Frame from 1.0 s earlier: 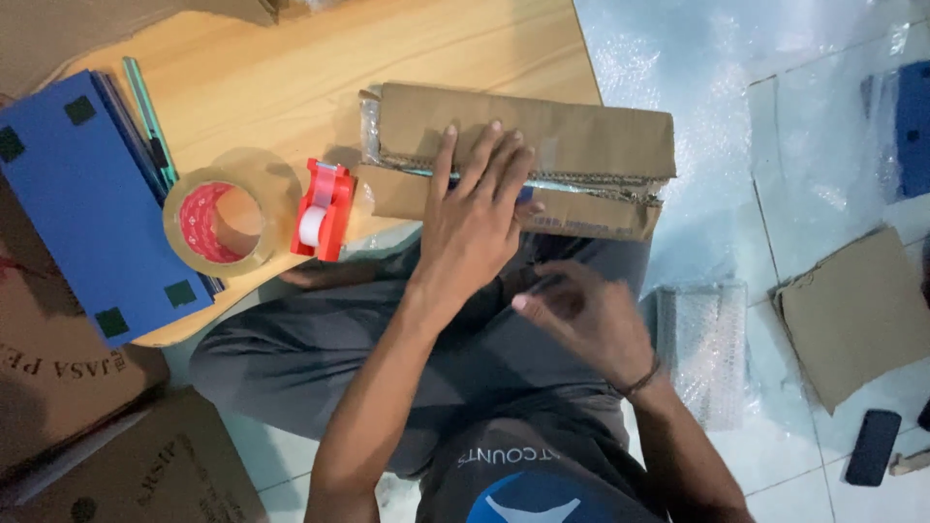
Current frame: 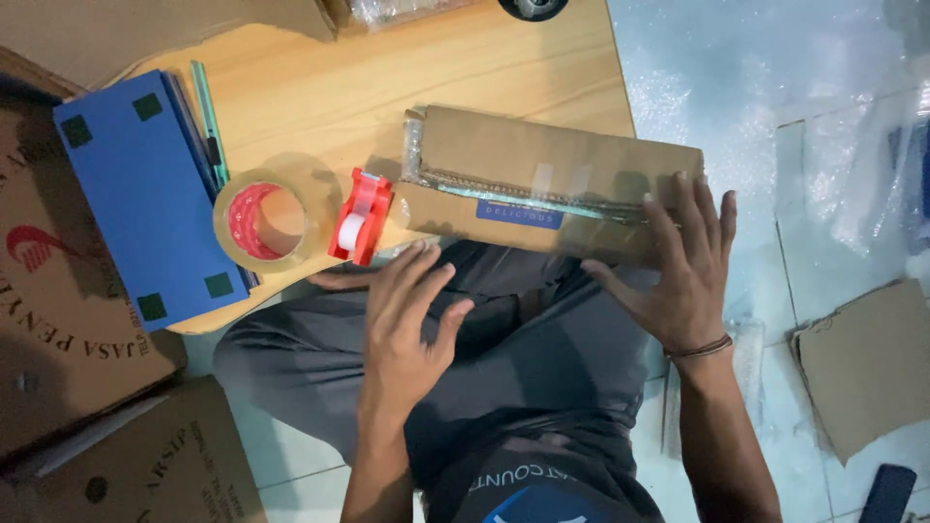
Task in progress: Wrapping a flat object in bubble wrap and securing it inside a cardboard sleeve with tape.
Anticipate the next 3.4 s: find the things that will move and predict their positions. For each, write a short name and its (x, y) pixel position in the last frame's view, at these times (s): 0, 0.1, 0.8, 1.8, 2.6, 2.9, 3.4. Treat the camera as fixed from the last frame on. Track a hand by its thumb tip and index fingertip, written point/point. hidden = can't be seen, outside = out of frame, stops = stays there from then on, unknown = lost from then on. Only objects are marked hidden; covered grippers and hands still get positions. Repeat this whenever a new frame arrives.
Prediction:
brown cardboard sleeve package: (552, 186) (553, 187) (564, 177) (526, 109) (525, 126) stops
roll of clear packing tape: (272, 216) (272, 216) (272, 216) (197, 199) (501, 352) (504, 355) (307, 235)
left hand: (468, 301)/(451, 269) (483, 300)/(468, 264) (430, 269)/(410, 230) (262, 240)/(232, 229) (481, 396)/(484, 363) (499, 379)/(500, 354) (322, 280)/(295, 253)
right hand: (588, 259)/(645, 194) (583, 248)/(617, 194) (506, 246)/(527, 160) (579, 149)/(583, 99) (598, 274)/(603, 236) (593, 265)/(604, 259) (616, 244)/(594, 108)

